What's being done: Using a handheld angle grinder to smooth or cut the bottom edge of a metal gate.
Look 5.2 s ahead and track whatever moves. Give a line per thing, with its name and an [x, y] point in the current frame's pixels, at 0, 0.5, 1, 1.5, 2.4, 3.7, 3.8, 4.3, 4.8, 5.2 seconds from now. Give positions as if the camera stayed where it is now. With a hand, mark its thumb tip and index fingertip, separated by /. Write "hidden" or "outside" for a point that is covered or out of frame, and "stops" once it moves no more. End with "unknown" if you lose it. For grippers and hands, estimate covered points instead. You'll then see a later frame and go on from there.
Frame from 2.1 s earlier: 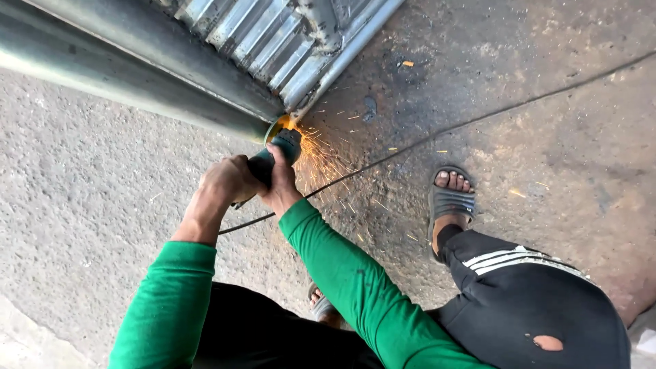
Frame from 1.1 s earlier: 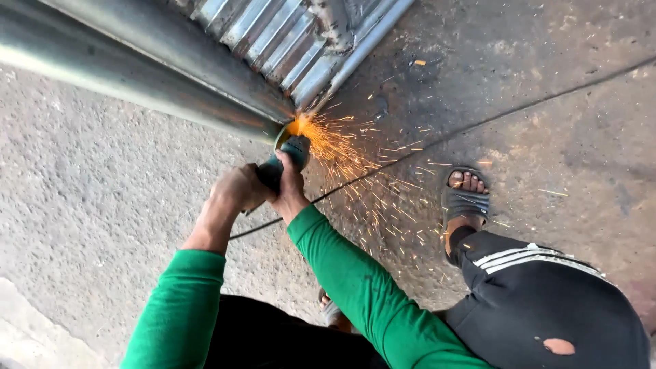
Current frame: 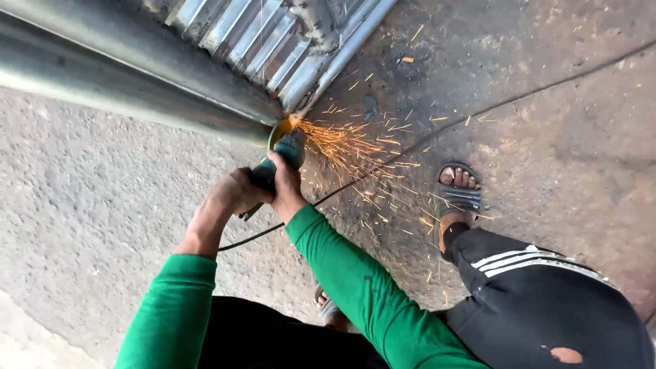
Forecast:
right hand: [262, 144]/[273, 156] [261, 143]/[270, 155] [263, 145]/[270, 156] [261, 148]/[272, 158] [266, 152]/[267, 161] [268, 155]/[268, 164] [270, 154]/[271, 162] [271, 152]/[272, 160] [268, 157]/[269, 164] [265, 160]/[267, 167]

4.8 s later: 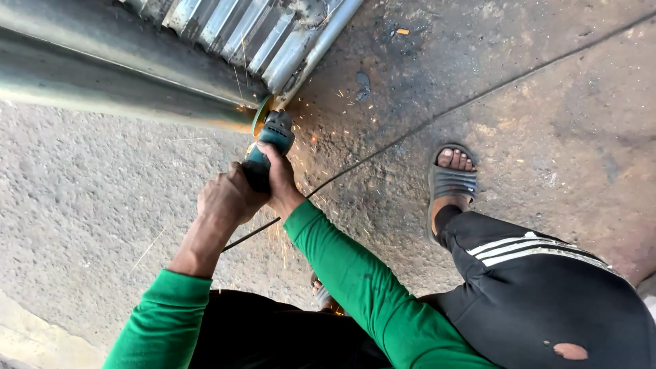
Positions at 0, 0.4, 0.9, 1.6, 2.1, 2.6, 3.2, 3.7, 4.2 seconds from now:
left hand: [268, 194]/[238, 180] [264, 196]/[234, 181] [264, 197]/[235, 183] [269, 195]/[238, 178] [271, 199]/[242, 186] [269, 199]/[240, 187] [268, 199]/[240, 187] [266, 189]/[240, 184] [257, 167]/[243, 178]

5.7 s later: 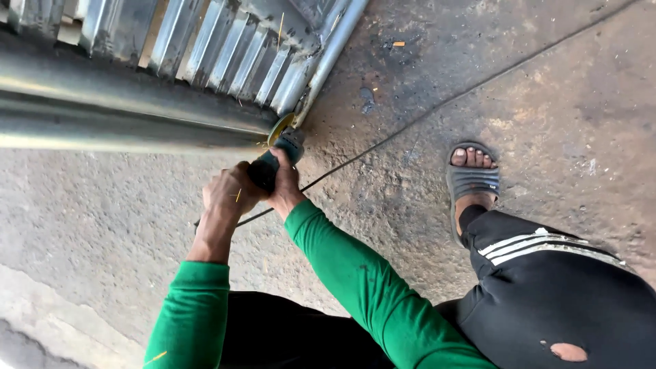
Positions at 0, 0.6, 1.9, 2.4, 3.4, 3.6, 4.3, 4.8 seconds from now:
teal and black angle grinder: [277, 158] [274, 154] [276, 160] [277, 159] [281, 186] [283, 179] [317, 171] [324, 166]
left hand: [262, 190]/[251, 173] [264, 194]/[249, 174] [267, 196]/[249, 179] [268, 196]/[249, 178] [291, 228]/[266, 215] [292, 223]/[266, 211] [290, 205]/[285, 212] [299, 174]/[275, 160]
right hand: [268, 143]/[269, 154] [262, 144]/[264, 152] [269, 148]/[261, 155] [268, 149]/[262, 155] [266, 177]/[280, 182] [268, 170]/[281, 174] [311, 159]/[316, 160] [318, 160]/[320, 163]

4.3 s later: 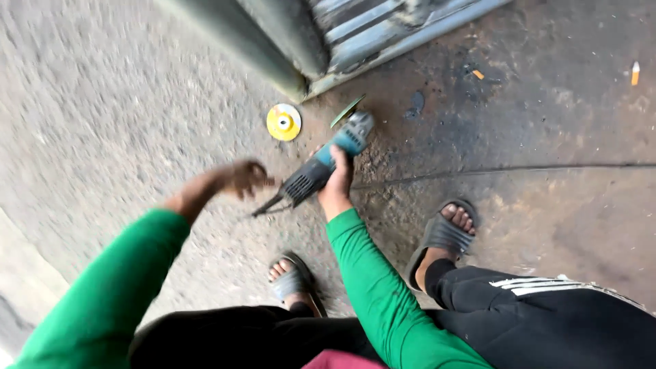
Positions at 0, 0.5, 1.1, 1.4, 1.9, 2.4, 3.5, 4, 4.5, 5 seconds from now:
teal and black angle grinder: [326, 158] [334, 156] [292, 171] [276, 156] [276, 155] [278, 149] [271, 149] [268, 145] [267, 152] [231, 148]
yellow and white grinding disc: [284, 122] [286, 115] [196, 50] stops
left hand: [282, 181]/[266, 176] [295, 140]/[279, 110] [286, 218]/[268, 180] [262, 208]/[241, 175] [255, 189]/[244, 165] [252, 183]/[240, 153] [240, 179]/[233, 154] [245, 179]/[231, 164] [239, 181]/[232, 160] [195, 185]/[184, 154]
right hand: [329, 144]/[330, 146] [335, 149]/[330, 150] [293, 157]/[292, 161] [278, 145]/[273, 152] [283, 137]/[269, 142] [285, 132]/[269, 135] [281, 133]/[264, 136] [275, 129]/[266, 135] [276, 131]/[269, 136] [245, 128]/[230, 133]

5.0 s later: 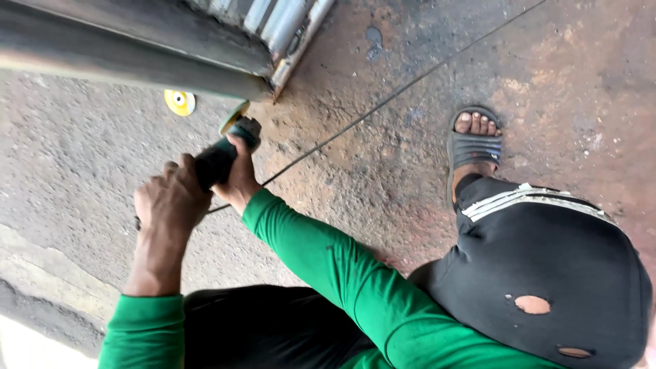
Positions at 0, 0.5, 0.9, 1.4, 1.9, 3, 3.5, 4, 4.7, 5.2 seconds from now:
teal and black angle grinder: [224, 153] [230, 156] [237, 150] [235, 146] [236, 152] [253, 139] [257, 138] [256, 140] [255, 138] [246, 147]
left hand: [207, 194]/[189, 173] [210, 190]/[194, 172] [217, 180]/[202, 166] [220, 179]/[199, 167] [223, 182]/[202, 171] [236, 171]/[221, 156] [241, 158]/[232, 146] [238, 162]/[229, 150] [238, 159]/[227, 145] [223, 168]/[215, 160]
right hand: [227, 131]/[222, 143] [232, 135]/[218, 145] [241, 133]/[226, 143] [237, 131]/[225, 142] [240, 133]/[229, 145] [257, 121]/[245, 134] [252, 117]/[244, 131] [255, 117]/[248, 131] [257, 113]/[247, 127] [251, 124]/[244, 137]

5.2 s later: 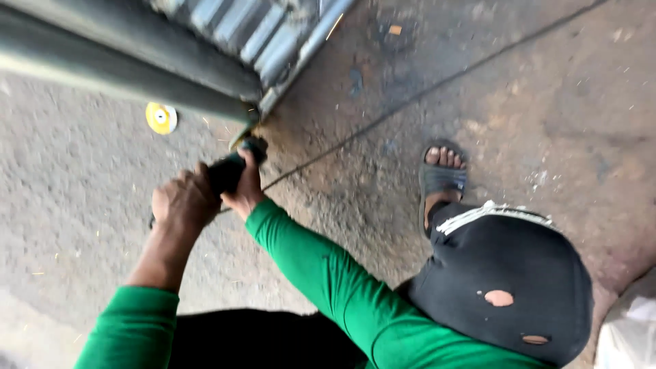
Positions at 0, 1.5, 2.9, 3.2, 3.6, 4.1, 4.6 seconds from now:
left hand: [208, 188]/[199, 180] [219, 200]/[202, 181] [227, 170]/[220, 162] [225, 194]/[214, 178] [219, 188]/[203, 174] [220, 201]/[196, 180] [221, 210]/[199, 196]
right hand: [238, 146]/[229, 159] [238, 148]/[238, 155] [205, 143]/[204, 158] [235, 146]/[233, 158] [237, 139]/[234, 151] [236, 141]/[238, 154] [232, 151]/[237, 163]

